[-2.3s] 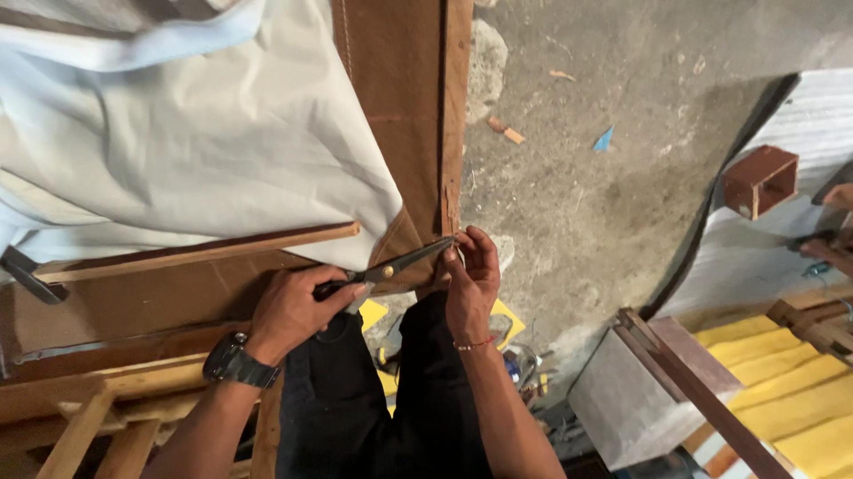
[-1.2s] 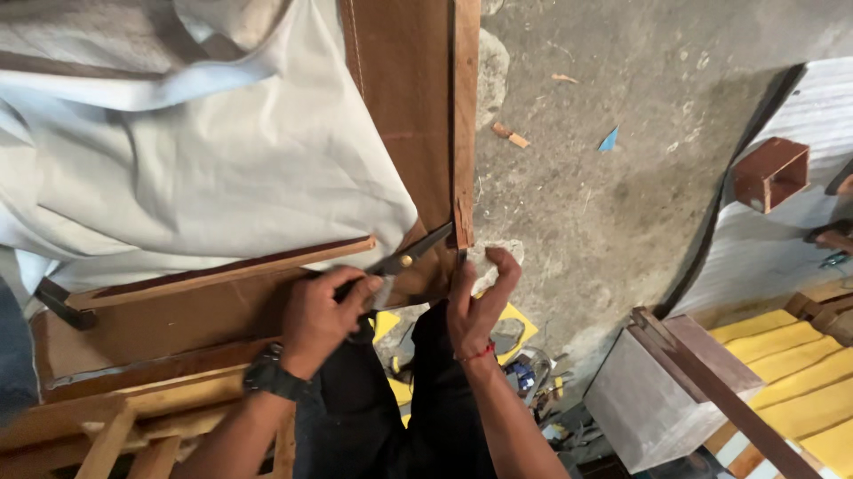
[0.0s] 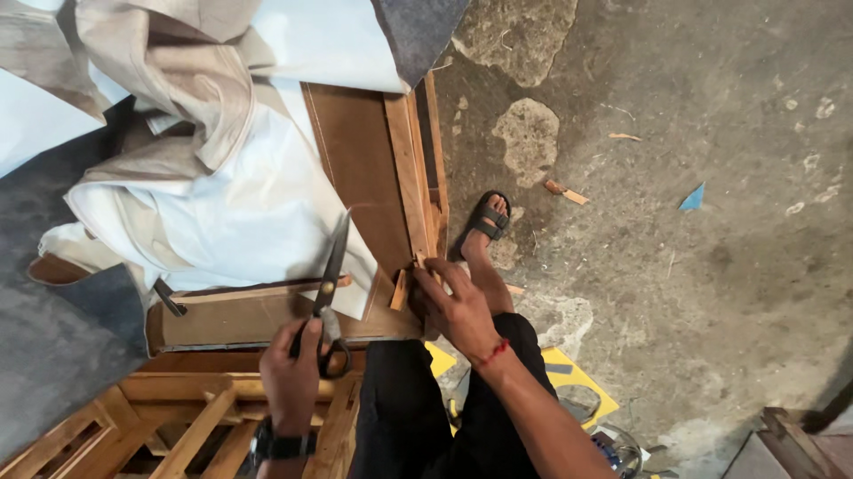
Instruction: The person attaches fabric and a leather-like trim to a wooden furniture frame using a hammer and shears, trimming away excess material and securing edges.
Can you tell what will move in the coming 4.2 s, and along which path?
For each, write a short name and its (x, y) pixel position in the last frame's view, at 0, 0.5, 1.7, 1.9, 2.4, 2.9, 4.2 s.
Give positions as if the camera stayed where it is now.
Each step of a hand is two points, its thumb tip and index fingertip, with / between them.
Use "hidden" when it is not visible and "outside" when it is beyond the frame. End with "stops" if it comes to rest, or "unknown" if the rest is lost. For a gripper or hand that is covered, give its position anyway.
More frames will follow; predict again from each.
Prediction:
black-handled shears: (327, 293) (257, 168) (254, 218) (250, 216) (265, 207) (258, 205) (230, 229)
wooden-handled hammer: (247, 291) (247, 291) (247, 291) (247, 291) (247, 291) (247, 291) (266, 389)
small broken wood strip piece: (399, 289) (399, 289) (399, 289) (398, 297) (557, 231) (635, 139) (635, 139)
crumpled beige fabric: (180, 93) (180, 93) (201, 82) (215, 119) stops
left hand: (313, 319)/(317, 319) (224, 168)/(217, 167) (241, 183)/(231, 182) (236, 184)/(226, 178) (244, 174)/(241, 185) (236, 174)/(235, 188) (303, 398)/(324, 404)
right hand: (427, 294)/(422, 267) (490, 222)/(497, 176) (268, 109)/(252, 70) (383, 270)/(363, 246) (455, 329)/(453, 309) (423, 340)/(443, 321) (313, 255)/(275, 245)

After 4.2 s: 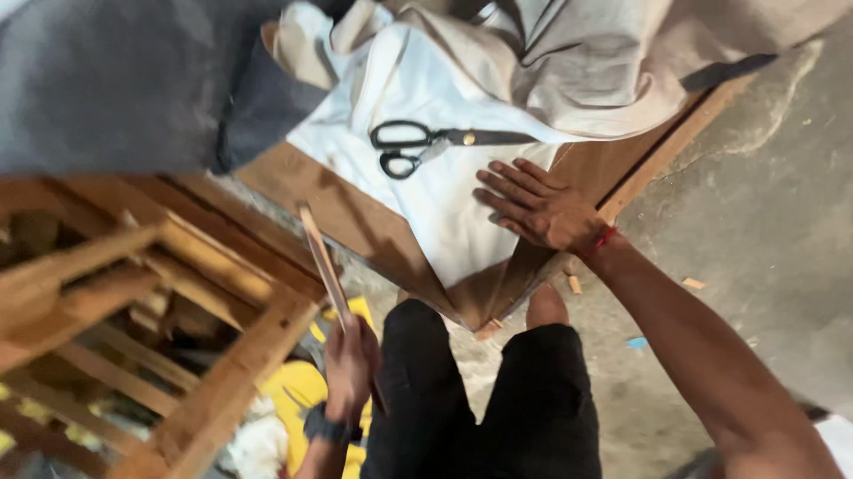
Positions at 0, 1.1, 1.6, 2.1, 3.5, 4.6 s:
wooden-handled hammer: (333, 290) (507, 423) (456, 430) outside hidden (508, 427)
left hand: (358, 319)/(370, 335) outside/(517, 475) outside (498, 467)/(502, 467) outside (511, 472)/(515, 478)
right hand: (493, 218)/(472, 187) (506, 214)/(483, 183) (504, 209)/(488, 179) (510, 204)/(494, 181) unknown

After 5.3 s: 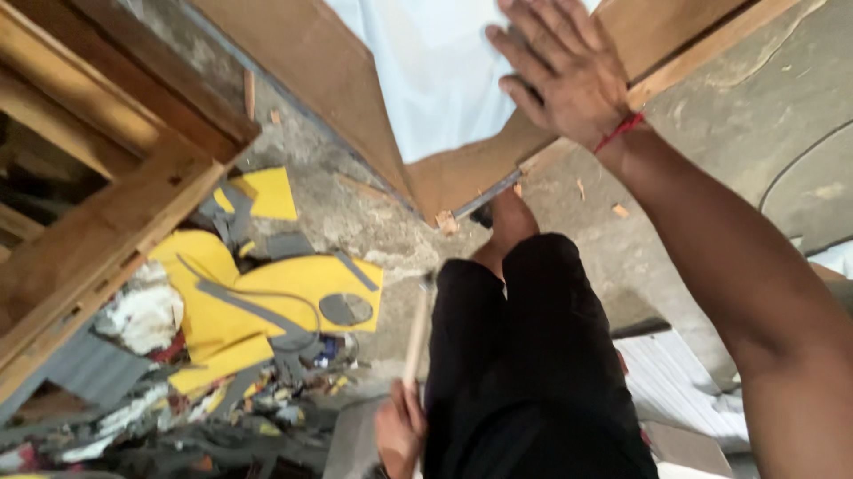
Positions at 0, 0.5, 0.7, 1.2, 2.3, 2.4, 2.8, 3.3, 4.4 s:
wooden-handled hammer: (417, 343) (412, 296) (386, 294) (431, 268) (380, 276) (347, 352) (373, 308) (394, 283) (450, 306)
left hand: (413, 386)/(408, 384) (395, 356)/(385, 345) (379, 354)/(371, 343) (395, 343)/(373, 332) (367, 374)/(360, 362) (367, 373)/(358, 361) (353, 375)/(336, 365) (381, 339)/(374, 345) (456, 371)/(462, 377)
right hand: (509, 84)/(496, 34) (486, 276)/(483, 272) (444, 281)/(446, 264) (461, 278)/(456, 264) (461, 283)/(455, 272) (457, 283)/(449, 274) (470, 278)/(457, 271) (508, 191)/(486, 167) (412, 133)/(385, 95)

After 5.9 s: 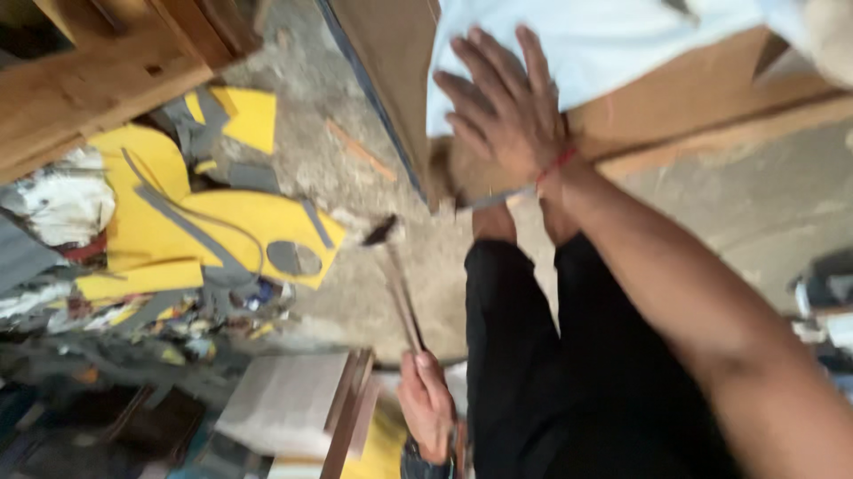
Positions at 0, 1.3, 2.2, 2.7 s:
wooden-handled hammer: (403, 299) (377, 369) (420, 309) (344, 449)
left hand: (416, 353)/(426, 356) (425, 397)/(437, 392) (421, 358)/(432, 376) (400, 388)/(413, 396)
right hand: (455, 110)/(446, 72) (454, 123)/(442, 92) (457, 114)/(446, 84) (463, 119)/(447, 82)

